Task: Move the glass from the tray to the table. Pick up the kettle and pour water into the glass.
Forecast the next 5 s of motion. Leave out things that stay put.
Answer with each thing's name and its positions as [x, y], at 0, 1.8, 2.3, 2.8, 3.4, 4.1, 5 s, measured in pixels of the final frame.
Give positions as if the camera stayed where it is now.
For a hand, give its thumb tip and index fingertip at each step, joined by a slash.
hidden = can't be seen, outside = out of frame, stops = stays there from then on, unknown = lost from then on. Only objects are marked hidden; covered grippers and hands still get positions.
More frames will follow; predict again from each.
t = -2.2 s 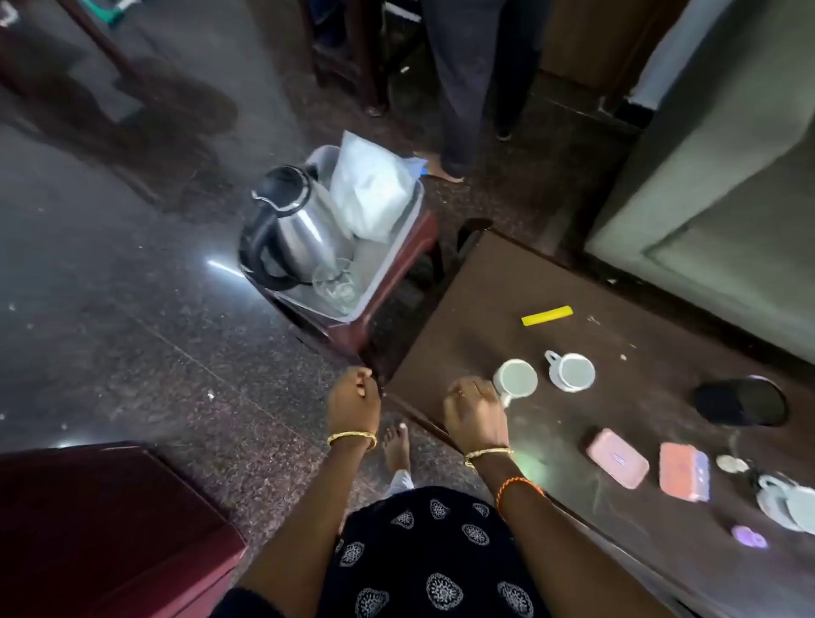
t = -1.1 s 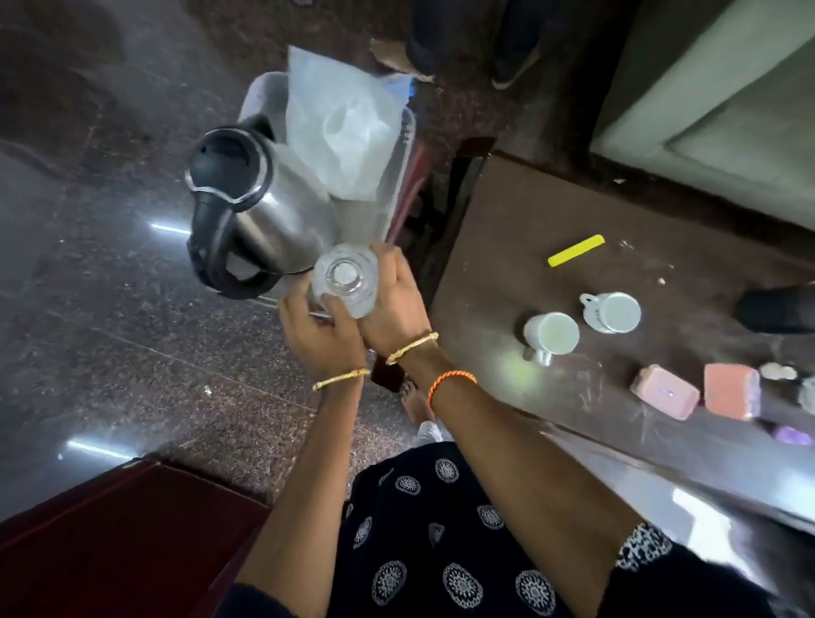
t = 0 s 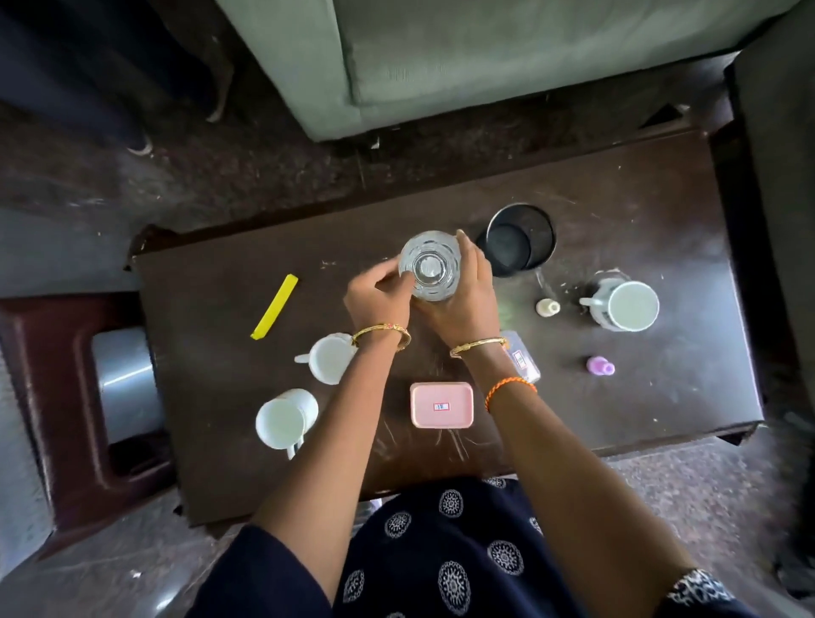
clear drinking glass: [430, 265] [413, 258] stops
steel kettle with black handle: hidden outside outside outside [185, 400] [471, 349] [476, 335]
left hand: [407, 274]/[399, 257] outside unknown
right hand: [406, 290]/[460, 234] outside outside outside outside [461, 380]/[490, 447] [420, 242]/[437, 321]

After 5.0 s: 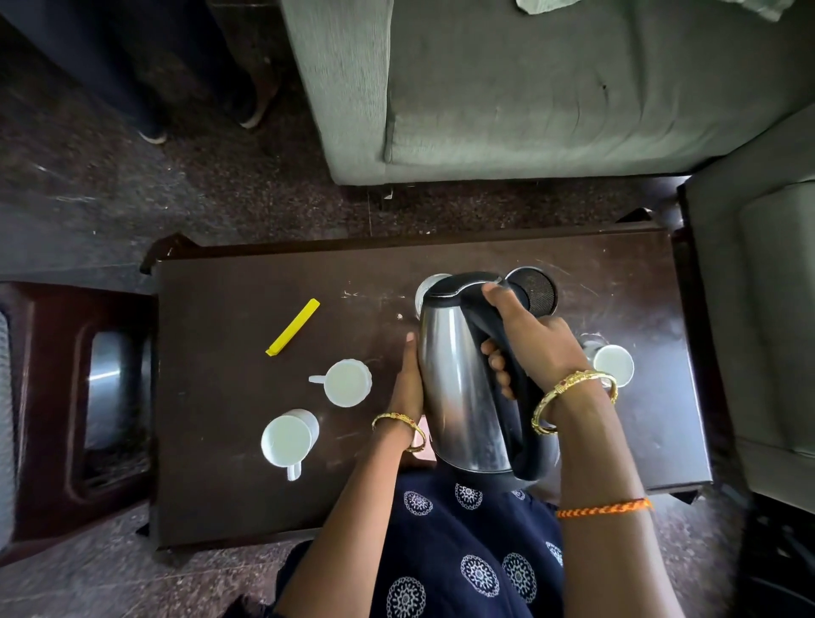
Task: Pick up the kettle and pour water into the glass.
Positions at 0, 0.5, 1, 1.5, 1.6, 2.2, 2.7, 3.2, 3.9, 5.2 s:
steel kettle with black handle: [478, 376] [482, 370] [489, 368] [487, 371] [482, 369] [487, 372] [481, 374] [494, 371] [498, 371] [513, 370]
left hand: [415, 324]/[449, 347] [422, 323]/[452, 346] [415, 329]/[446, 353] [413, 335]/[439, 363] [410, 337]/[437, 362] [417, 333]/[445, 363] [418, 337]/[444, 368] [428, 338]/[445, 364] [431, 340]/[452, 363] [447, 340]/[454, 378]
right hand: [480, 285]/[485, 351] [484, 261]/[484, 327] [501, 259]/[506, 328] [497, 249]/[520, 307] [497, 250]/[521, 296] [501, 246]/[520, 292] [487, 247]/[515, 289] [507, 240]/[536, 276] [522, 236]/[553, 271] [550, 229]/[583, 262]

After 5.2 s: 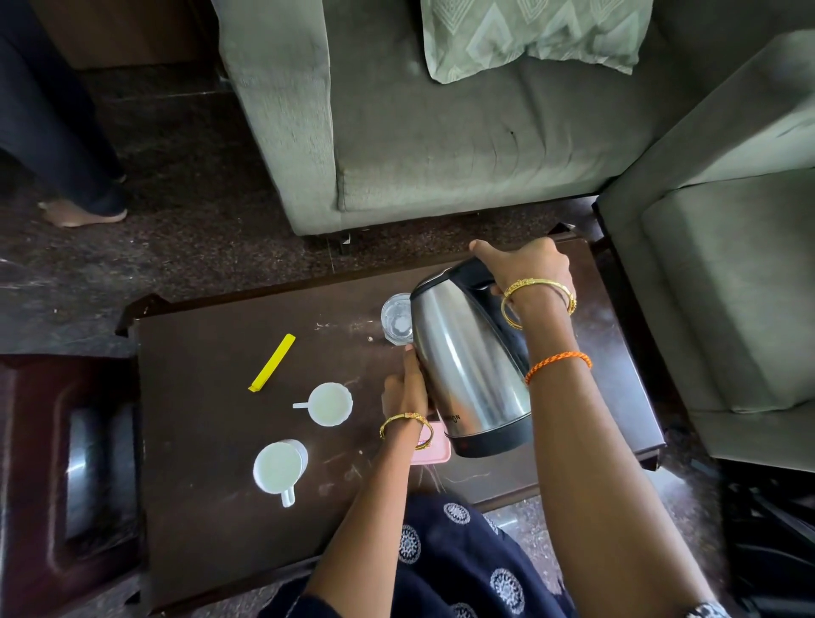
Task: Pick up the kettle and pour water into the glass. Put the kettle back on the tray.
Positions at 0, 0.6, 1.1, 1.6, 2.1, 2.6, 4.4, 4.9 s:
steel kettle with black handle: [469, 357] [470, 362] [472, 391] [434, 396] [337, 438] [122, 529] outside outside
left hand: [411, 342]/[423, 376] [408, 345]/[426, 370] [412, 351]/[436, 381] [375, 384]/[398, 402] [247, 540]/[261, 531] outside unknown
right hand: [474, 237]/[507, 261] [479, 258]/[506, 295] [507, 335]/[503, 378] [515, 406]/[522, 474] [389, 513]/[417, 571] outside outside outside

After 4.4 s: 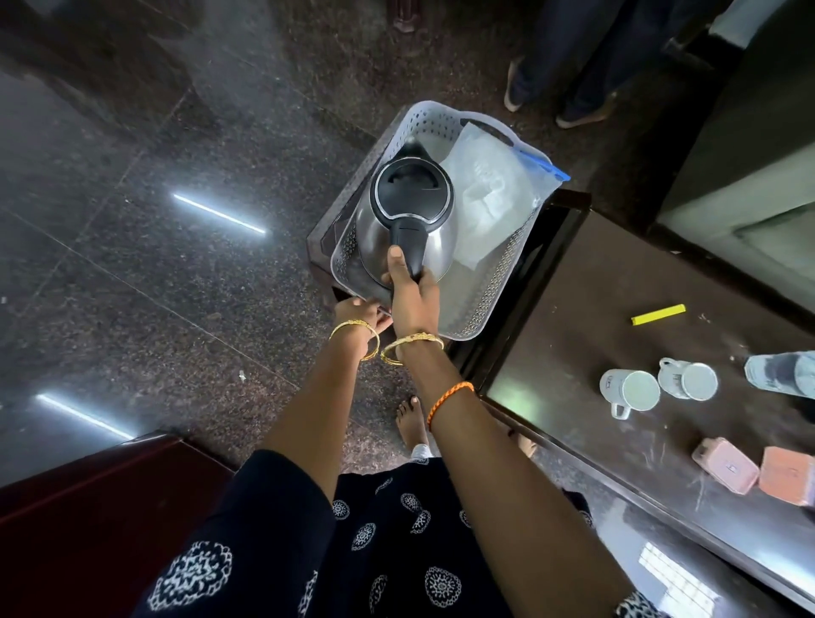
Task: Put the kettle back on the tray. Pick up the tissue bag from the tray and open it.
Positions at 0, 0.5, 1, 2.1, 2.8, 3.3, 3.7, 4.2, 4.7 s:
steel kettle with black handle: [406, 217] [402, 216] [380, 233] stops
clear tissue bag with blue zipper: [494, 191] [494, 191] [494, 191] [519, 190] [660, 338] [708, 494] [792, 579] outside [805, 488]
right hand: [389, 248]/[390, 264] [373, 241]/[374, 256] [427, 246]/[405, 267] [558, 185]/[572, 191] [694, 334]/[692, 338] [716, 498]/[726, 499] [811, 586]/outside outside [811, 506]/outside

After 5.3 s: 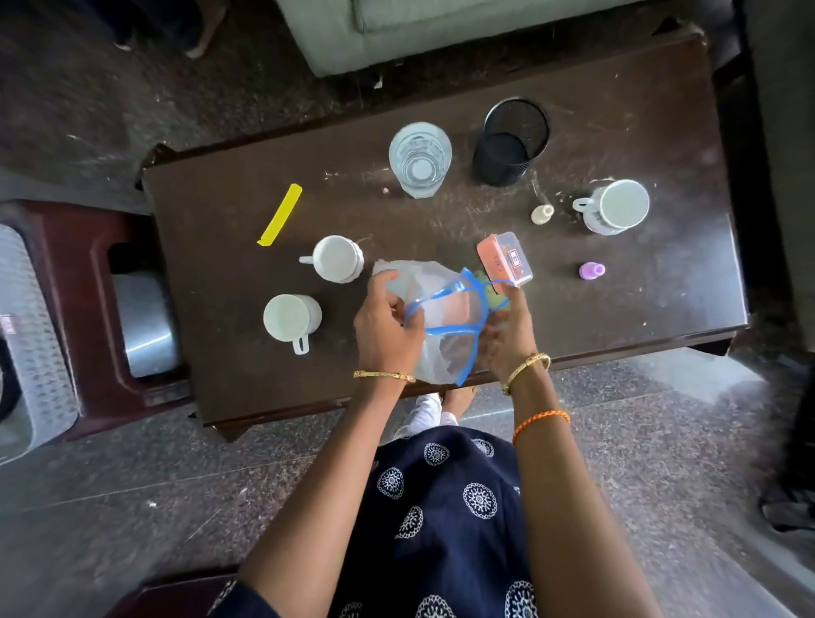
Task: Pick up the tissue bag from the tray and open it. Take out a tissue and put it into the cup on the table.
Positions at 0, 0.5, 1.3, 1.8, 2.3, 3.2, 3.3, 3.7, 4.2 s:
clear tissue bag with blue zipper: [433, 319] [420, 317] [416, 313] [422, 310] [420, 297] [428, 311] [428, 312] [428, 314] [416, 329]
white tissue: hidden hidden hidden hidden hidden hidden hidden [458, 316] [541, 342]
left hand: [407, 304]/[395, 274] [424, 300]/[420, 276] [435, 290]/[439, 286] [449, 284]/[449, 284] [453, 279]/[454, 287] [374, 293]/[365, 299] [373, 295]/[369, 301] [372, 295]/[373, 312] [358, 302]/[358, 311]
right hand: [491, 284]/[464, 307] [453, 306]/[447, 308] [446, 315]/[462, 303] [461, 297]/[474, 291] [461, 297]/[463, 296] [461, 303]/[471, 301] [465, 307]/[470, 311] [458, 310]/[463, 310] [547, 331]/[556, 326]

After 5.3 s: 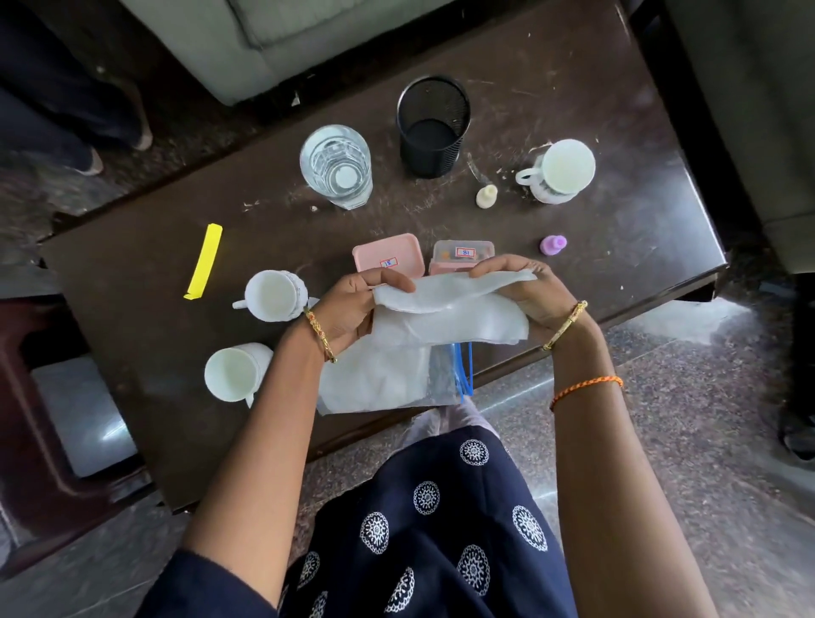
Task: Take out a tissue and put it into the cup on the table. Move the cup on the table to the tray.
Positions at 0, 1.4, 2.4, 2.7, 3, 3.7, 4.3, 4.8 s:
white tissue: [452, 306] [458, 110] [428, 57] [423, 70] [430, 89] stops
left hand: [402, 297]/[417, 293] [422, 149]/[417, 180] [410, 111]/[406, 112] [428, 113]/[405, 121] [406, 118]/[403, 132] [413, 134]/[382, 121] [408, 331]/[402, 317] [392, 340]/[397, 314]
right hand: [474, 284]/[473, 279] [486, 138]/[487, 130] [455, 95]/[464, 114] [444, 109]/[458, 109] [459, 91]/[463, 97] [462, 91]/[468, 76] [460, 319]/[465, 311] [426, 320]/[439, 326]

